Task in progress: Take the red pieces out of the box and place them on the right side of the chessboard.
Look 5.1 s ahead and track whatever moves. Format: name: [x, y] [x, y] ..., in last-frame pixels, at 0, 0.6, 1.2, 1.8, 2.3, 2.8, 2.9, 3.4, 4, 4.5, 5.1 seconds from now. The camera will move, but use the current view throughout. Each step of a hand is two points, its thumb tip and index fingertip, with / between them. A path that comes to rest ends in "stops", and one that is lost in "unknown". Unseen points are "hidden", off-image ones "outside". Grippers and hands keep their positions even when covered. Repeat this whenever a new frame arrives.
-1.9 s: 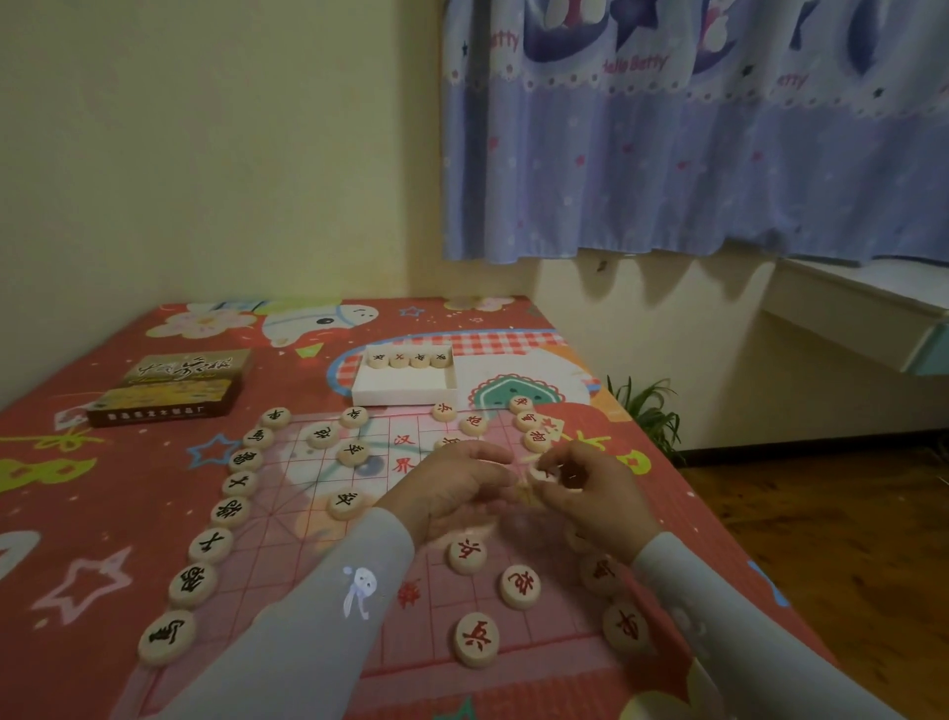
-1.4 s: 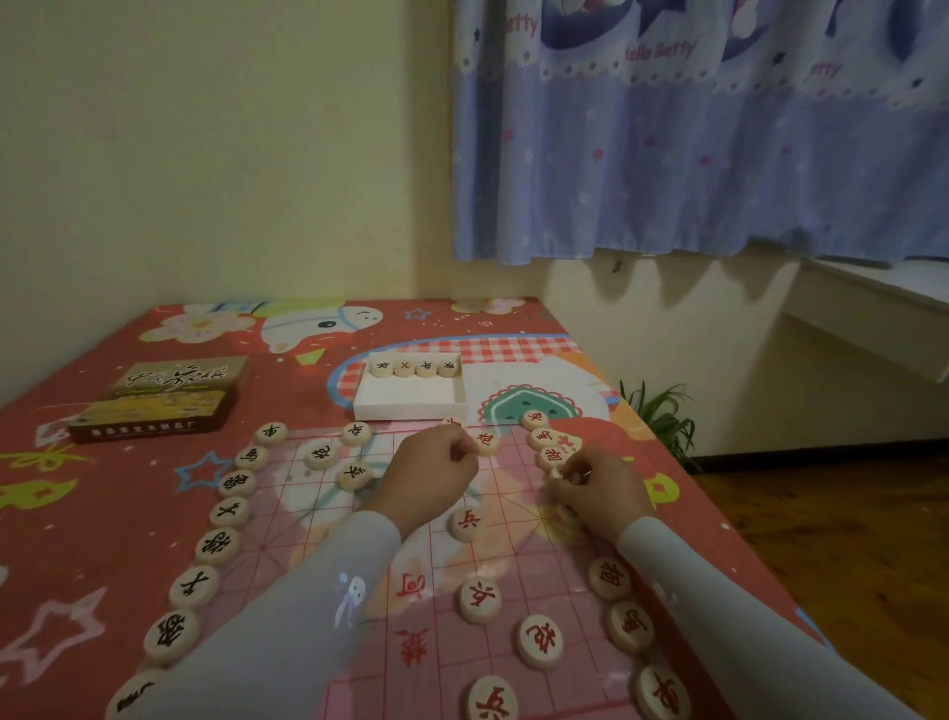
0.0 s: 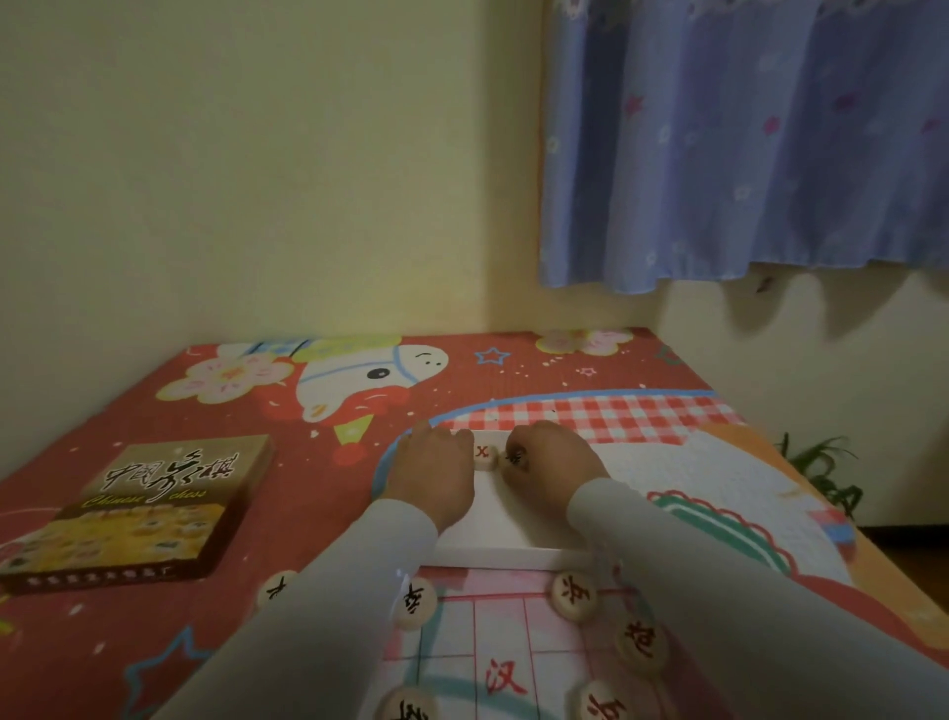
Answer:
round wooden piece with black soldier character: [516, 457] [536, 446] [538, 462] [510, 489] outside outside outside outside outside stops
round wooden piece with red advisor character: [483, 454] hidden hidden hidden hidden outside outside outside outside outside outside
left hand: [445, 458]/[454, 445] [482, 440]/[474, 423] [495, 474]/[491, 465] [467, 505]/[477, 505] [423, 582]/[481, 703] outside outside outside outside outside outside
right hand: [511, 455]/[511, 459] [535, 446]/[537, 442] [534, 456]/[531, 448] [492, 502]/[513, 485] outside outside outside outside outside outside unknown

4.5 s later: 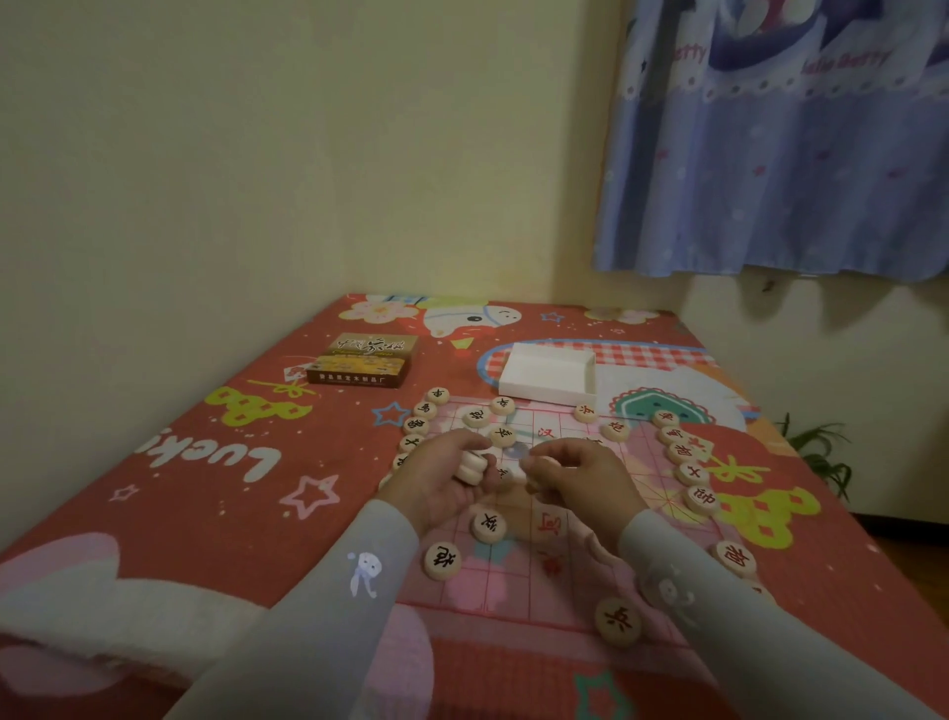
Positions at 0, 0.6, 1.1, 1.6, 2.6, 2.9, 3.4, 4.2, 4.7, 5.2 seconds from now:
round wooden piece with black chariot character: [538, 472] [503, 488] [372, 575] [346, 583] hidden hidden hidden hidden hidden hidden
round wooden piece with black soldier character: [473, 462] [429, 439] [381, 450] [368, 465] [506, 505] [485, 588] [478, 598] stops
round wooden piece with red advisor character: [469, 475] [420, 451] [372, 466] [355, 481] [444, 487] [447, 481] [468, 489] [705, 495] [715, 525] hidden
left hand: [493, 450]/[489, 447] [443, 422]/[451, 423] [397, 429]/[407, 432] [380, 445]/[387, 448] [458, 475]/[474, 462] [459, 461]/[474, 449] [448, 428]/[491, 457] [577, 434]/[573, 453] [573, 429]/[565, 433] [533, 395]/[529, 404]
right hand: [523, 461]/[527, 463] [490, 493]/[491, 470] [362, 582]/[369, 568] [340, 582]/[347, 571] [493, 515]/[496, 504] [476, 596]/[482, 582] [493, 529]/[494, 523] [685, 493]/[699, 492] [710, 518]/[720, 513] [662, 441]/[664, 448]

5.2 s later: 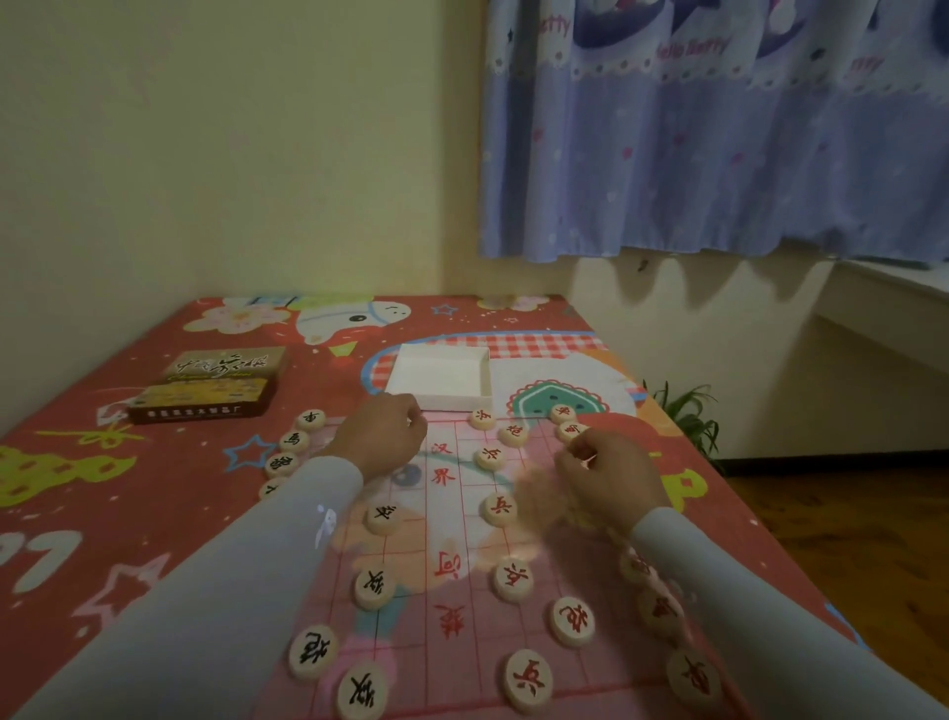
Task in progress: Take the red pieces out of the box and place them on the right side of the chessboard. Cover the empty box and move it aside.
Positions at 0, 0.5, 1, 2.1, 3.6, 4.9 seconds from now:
white cardboard box tray: [440, 377] [434, 372] [389, 367] [367, 378] hidden hidden
brown and yellow Chinese chess box lid: [211, 383] [211, 383] [211, 383] [309, 333] [396, 368] [164, 392]
left hand: [420, 412]/[417, 422] [384, 374]/[383, 384] [349, 354]/[339, 374] [282, 335]/[267, 344] [370, 372]/[371, 365] [100, 411]/[83, 405]
right hand: [561, 447]/[564, 453] [461, 374]/[478, 369] [411, 367]/[434, 369] [348, 326]/[330, 319] [434, 365]/[434, 368] [200, 420]/[206, 409]

